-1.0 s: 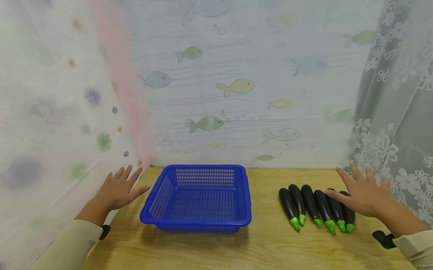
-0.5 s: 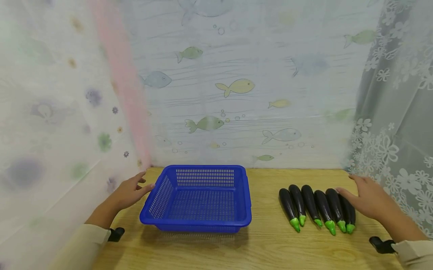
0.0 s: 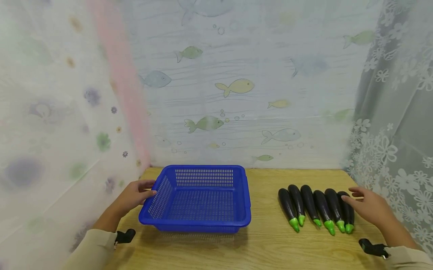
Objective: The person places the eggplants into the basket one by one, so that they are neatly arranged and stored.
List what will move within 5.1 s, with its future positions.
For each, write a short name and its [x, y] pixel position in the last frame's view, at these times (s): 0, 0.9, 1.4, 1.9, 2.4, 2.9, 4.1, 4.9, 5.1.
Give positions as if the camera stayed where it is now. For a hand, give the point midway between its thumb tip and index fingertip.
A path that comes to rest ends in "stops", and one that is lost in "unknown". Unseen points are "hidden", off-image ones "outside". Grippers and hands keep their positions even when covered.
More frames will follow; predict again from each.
blue plastic basket: [199, 198] [214, 200] [221, 199] [223, 199] stops
dark eggplant with green stem: [347, 211] [347, 211] [347, 211] [348, 211] [349, 209] [343, 200] [291, 176] [258, 176] [251, 176]
left hand: [155, 186] [167, 187] [174, 189] [177, 187] [178, 184] stops
right hand: [343, 191] [349, 195] [347, 198] [348, 200] [350, 197] [346, 189] [291, 165] [258, 164] [251, 165]

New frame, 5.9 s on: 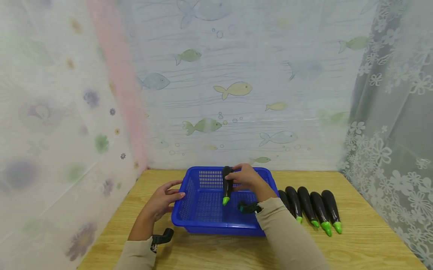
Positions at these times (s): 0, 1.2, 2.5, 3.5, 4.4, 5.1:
dark eggplant with green stem: [227, 184] [206, 198] [201, 205] stops
right hand: [227, 173] [208, 186] [207, 192] [211, 182] [264, 176] [311, 175]

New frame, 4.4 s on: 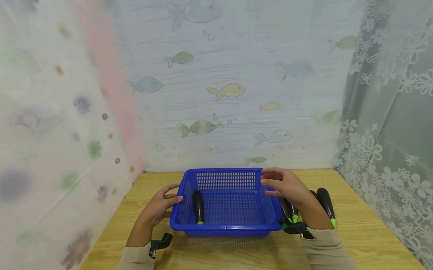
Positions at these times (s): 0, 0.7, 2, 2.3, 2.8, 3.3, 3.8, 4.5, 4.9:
dark eggplant with green stem: [326, 205] [326, 205] [326, 205] [326, 205] [326, 207] [327, 207] [329, 203] [316, 192] [309, 188]
right hand: [259, 176] [305, 174] [333, 192] [332, 195] [328, 199] [327, 201] [330, 194] [319, 182] [311, 176]

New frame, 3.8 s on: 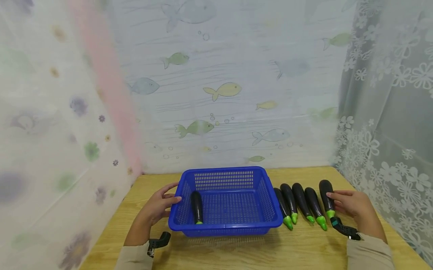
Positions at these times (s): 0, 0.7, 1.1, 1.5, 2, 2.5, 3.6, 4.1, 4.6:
dark eggplant with green stem: [327, 199] [314, 189] [307, 184] [296, 178] [282, 175] [269, 174] [239, 180] [221, 186] [213, 194]
right hand: [329, 191] [317, 179] [309, 173] [298, 165] [283, 162] [269, 161] [238, 168] [219, 174] [211, 182]

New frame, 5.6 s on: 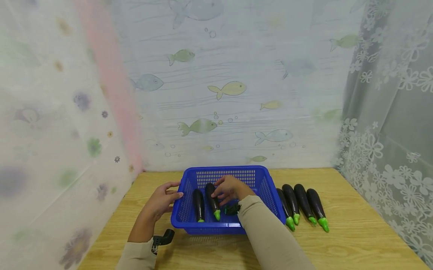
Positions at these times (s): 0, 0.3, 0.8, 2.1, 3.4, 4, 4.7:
right hand: [211, 191] [211, 194] [211, 196] [212, 196] [217, 178] [235, 169] [264, 163]

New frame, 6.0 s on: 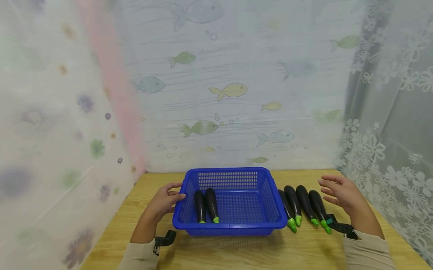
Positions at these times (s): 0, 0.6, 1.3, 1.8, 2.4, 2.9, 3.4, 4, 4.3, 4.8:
blue plastic basket: [229, 202] [230, 202] [230, 202] [230, 202] [230, 201] [230, 202] [231, 205] [233, 209] stops
dark eggplant with green stem: [319, 209] [319, 209] [319, 209] [318, 208] [319, 209] [320, 206] [325, 203] [324, 197] [324, 196] [323, 192]
right hand: [318, 179] [321, 191] [319, 196] [317, 196] [317, 197] [319, 195] [324, 191] [324, 180] [324, 177] [318, 175]

